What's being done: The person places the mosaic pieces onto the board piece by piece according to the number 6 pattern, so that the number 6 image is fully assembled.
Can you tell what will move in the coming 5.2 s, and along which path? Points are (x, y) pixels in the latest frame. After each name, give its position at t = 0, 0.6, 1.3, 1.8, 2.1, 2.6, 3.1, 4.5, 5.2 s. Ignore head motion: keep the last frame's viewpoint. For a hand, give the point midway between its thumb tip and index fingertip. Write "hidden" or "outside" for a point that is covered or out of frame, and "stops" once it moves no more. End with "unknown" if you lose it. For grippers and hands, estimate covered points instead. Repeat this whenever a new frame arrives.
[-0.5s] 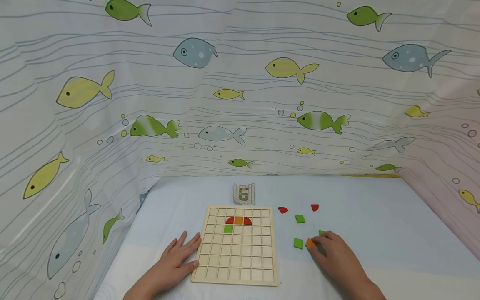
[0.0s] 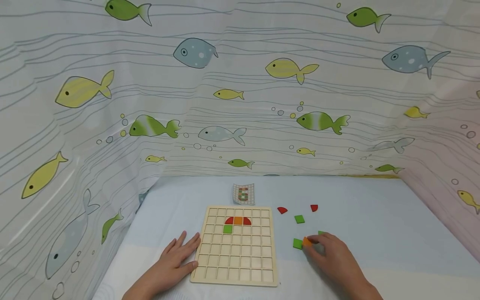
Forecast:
orange square tile: (307, 242) (291, 242) (267, 238) (252, 238) (242, 238) (231, 238) (227, 239) stops
right hand: (301, 246) (288, 247) (263, 241) (247, 242) (236, 242) (225, 241) (223, 242) (229, 242) (246, 243)

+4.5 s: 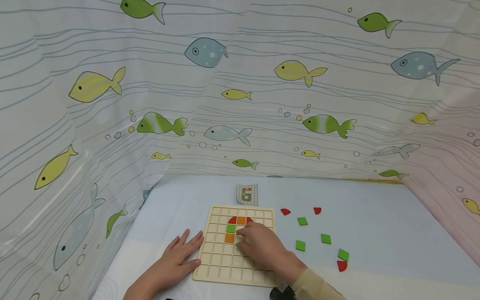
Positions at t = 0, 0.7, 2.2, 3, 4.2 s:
green square tile: (301, 246) (301, 246) (301, 246) (300, 248) (285, 242)
right hand: (232, 241) (249, 243) (295, 248) (294, 253) (279, 246)

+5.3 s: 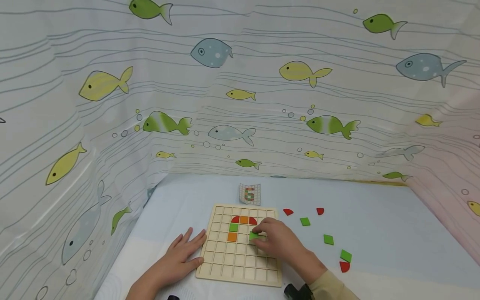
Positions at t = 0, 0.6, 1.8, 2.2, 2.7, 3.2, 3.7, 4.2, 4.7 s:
green square tile: (254, 238) (245, 238) stops
right hand: (248, 240) (239, 240) (235, 242) (245, 244) (269, 246) (288, 248) (304, 251) (322, 257) (336, 266)

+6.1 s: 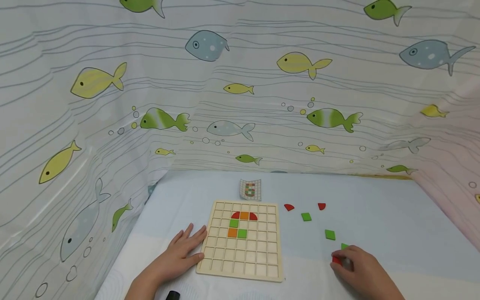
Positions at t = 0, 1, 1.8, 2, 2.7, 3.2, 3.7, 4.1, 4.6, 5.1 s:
red quarter-circle tile: (337, 260) (308, 244) (277, 230) (270, 230) (253, 232) stops
right hand: (328, 266) (301, 246) (270, 233) (262, 233) (245, 236) (242, 238) (245, 238) (258, 238) (275, 239) (299, 241)

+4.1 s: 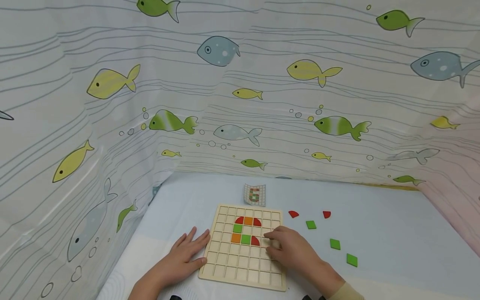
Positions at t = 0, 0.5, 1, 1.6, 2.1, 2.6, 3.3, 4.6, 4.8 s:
green square tile: (352, 260) (352, 260) (352, 260) (352, 260) (352, 260) (352, 258) (347, 257) (296, 244) (289, 244)
right hand: (262, 245) (279, 246) (304, 249) (323, 251) (347, 258) (347, 263) (341, 261) (291, 251) (283, 250)

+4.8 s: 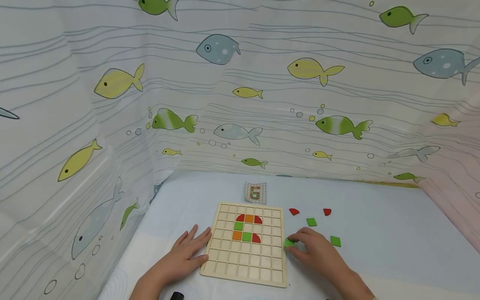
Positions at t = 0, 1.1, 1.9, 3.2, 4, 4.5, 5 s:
green square tile: (289, 242) (260, 246) (256, 248) stops
right hand: (284, 248) (253, 250) (249, 253) (271, 241) (303, 224) (323, 217) (322, 217)

